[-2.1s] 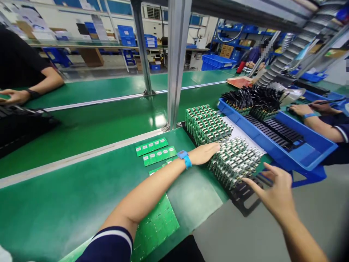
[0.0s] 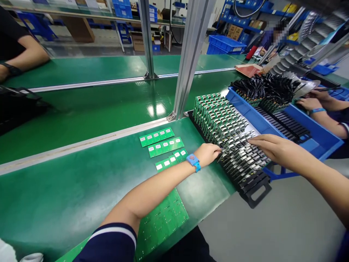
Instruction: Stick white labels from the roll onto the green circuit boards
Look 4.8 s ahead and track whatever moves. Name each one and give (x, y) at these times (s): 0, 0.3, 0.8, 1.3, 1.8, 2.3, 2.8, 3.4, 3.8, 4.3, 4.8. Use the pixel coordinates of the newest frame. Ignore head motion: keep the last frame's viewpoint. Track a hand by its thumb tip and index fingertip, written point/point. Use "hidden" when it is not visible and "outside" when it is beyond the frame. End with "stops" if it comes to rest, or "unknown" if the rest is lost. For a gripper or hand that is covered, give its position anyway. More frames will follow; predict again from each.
stack of green circuit boards: (244, 158) (244, 159) (244, 158) (246, 161) (253, 168) (248, 163) (245, 162) (247, 163) (246, 163) (248, 166) (251, 169)
green circuit board with connectors: hidden hidden hidden hidden (254, 147) (221, 125) (227, 132) (235, 143) hidden hidden hidden
left hand: (219, 153)/(222, 154) (224, 157)/(226, 158) (219, 160)/(222, 159) (232, 166)/(233, 164) (242, 158)/(237, 163) (206, 146)/(203, 150) (209, 151)/(207, 153) (222, 149)/(222, 149) (226, 159)/(227, 158) (226, 159)/(229, 160) (234, 164)/(232, 167)
right hand: (258, 147)/(247, 143) (259, 150)/(250, 143) (261, 161)/(255, 146) (260, 171)/(259, 152) (263, 176)/(267, 158) (268, 167)/(259, 150) (257, 156)/(244, 140) (254, 149)/(245, 140) (252, 151)/(242, 140) (261, 167)/(248, 155) (274, 177)/(255, 163)

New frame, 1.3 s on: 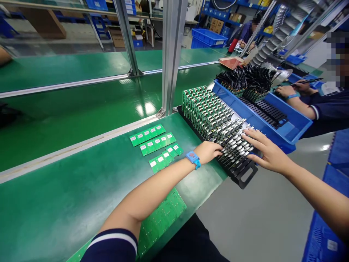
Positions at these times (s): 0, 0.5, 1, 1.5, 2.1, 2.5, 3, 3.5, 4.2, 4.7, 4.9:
stack of green circuit boards: (233, 147) (240, 153) (235, 149) (233, 149) (234, 148) (234, 149) (236, 152) (239, 154) (242, 153) (245, 156) (248, 158)
green circuit board with connectors: hidden (239, 134) (208, 116) (214, 122) (223, 132) hidden hidden hidden hidden hidden hidden
left hand: (222, 154)/(223, 152) (230, 145)/(226, 150) (196, 137)/(193, 141) (200, 142)/(198, 145) (212, 139)/(212, 139) (216, 148)/(217, 147) (216, 148)/(219, 149) (223, 152)/(222, 154) (209, 144)/(211, 140) (214, 152)/(213, 146) (219, 160)/(222, 157)
right hand: (246, 155)/(244, 137) (249, 159)/(250, 142) (252, 150)/(244, 135) (242, 141)/(230, 128) (239, 135)/(231, 128) (238, 137)/(228, 128) (246, 150)/(235, 142) (258, 157)/(241, 148) (259, 159)/(245, 141) (266, 156)/(248, 147) (267, 155)/(249, 147)

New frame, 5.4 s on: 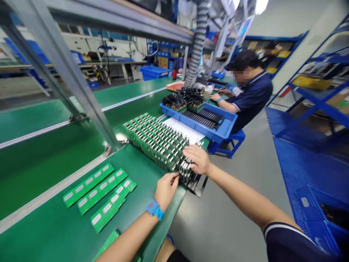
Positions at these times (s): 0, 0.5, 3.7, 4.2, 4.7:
flat green circuit board panel: (112, 246) hidden outside outside outside
left hand: (177, 178)/(180, 176) (177, 180)/(177, 185) outside unknown
right hand: (190, 168)/(179, 157) (194, 171)/(189, 165) outside unknown

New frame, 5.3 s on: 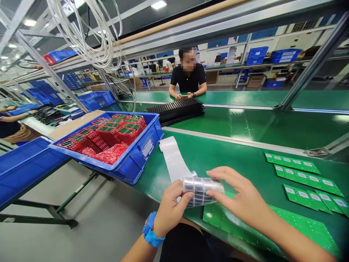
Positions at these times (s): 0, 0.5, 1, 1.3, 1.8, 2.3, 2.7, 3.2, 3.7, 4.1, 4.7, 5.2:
white label roll strip: (184, 178) (186, 184) (188, 187) (184, 189) (177, 195) (180, 197) (181, 195) (184, 194) (184, 195) (185, 195) (182, 194) (186, 192)
small white label: hidden hidden hidden hidden hidden hidden hidden (208, 213) (228, 195) stops
left hand: (191, 192)/(195, 197) (201, 203)/(204, 200) (199, 205)/(201, 206) (194, 208)/(197, 205) (199, 243)/(204, 245) (217, 239)/(219, 244) (210, 214)/(218, 224) (208, 211)/(203, 227) (213, 221)/(209, 238) (213, 220)/(210, 239) (209, 208)/(212, 208) (210, 215)/(213, 217)
right hand: (210, 190)/(206, 174) (210, 207)/(211, 210) (211, 213)/(206, 194) (219, 207)/(216, 210) (210, 186)/(213, 192) (216, 185)/(216, 174) (218, 190)/(214, 180) (210, 213)/(209, 212) (230, 192)/(232, 197) (237, 191)/(233, 184) (241, 199)/(235, 197) (220, 219)/(218, 226)

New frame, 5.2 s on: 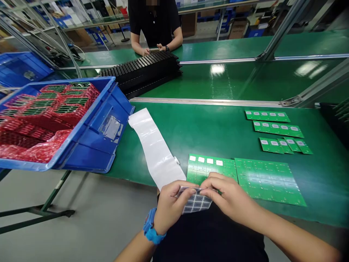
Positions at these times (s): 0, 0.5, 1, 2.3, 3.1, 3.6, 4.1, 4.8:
white label roll strip: (166, 169) (168, 169) (166, 170) (168, 171) (166, 167) (173, 158) (183, 146) (185, 158)
small white label: hidden (205, 192) (228, 164) stops
left hand: (192, 188)/(195, 188) (192, 186)/(193, 192) (200, 187)/(203, 192) (202, 179)/(210, 187) (196, 182)/(197, 189) unknown
right hand: (202, 190)/(200, 195) (211, 194)/(208, 198) (234, 160)/(234, 166) (236, 168)/(229, 164) (257, 162)/(256, 166) (258, 162)/(253, 159) (267, 163)/(255, 158) (238, 182)/(231, 182)

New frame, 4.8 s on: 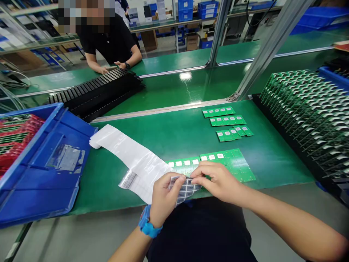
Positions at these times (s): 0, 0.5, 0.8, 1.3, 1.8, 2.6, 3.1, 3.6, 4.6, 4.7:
small white label: hidden (192, 179) (203, 176) (229, 153) stops
small white label: hidden hidden hidden hidden hidden (185, 179) (242, 162) (246, 168) (236, 169) (236, 167)
left hand: (183, 177)/(185, 181) (184, 180)/(186, 181) (182, 180)/(181, 184) (177, 182)/(184, 182) (180, 181)/(178, 180) (182, 184)/(187, 177) (174, 183)/(174, 186) (173, 181)/(170, 178) (181, 186)/(177, 179) (182, 187)/(180, 184)
right hand: (193, 179)/(189, 181) (198, 179)/(192, 179) (207, 169)/(204, 172) (231, 153)/(231, 156) (238, 150)/(233, 146) (189, 181)/(187, 181) (241, 160)/(243, 165) (249, 166)/(249, 169) (241, 171)/(240, 176) (236, 171)/(234, 174)

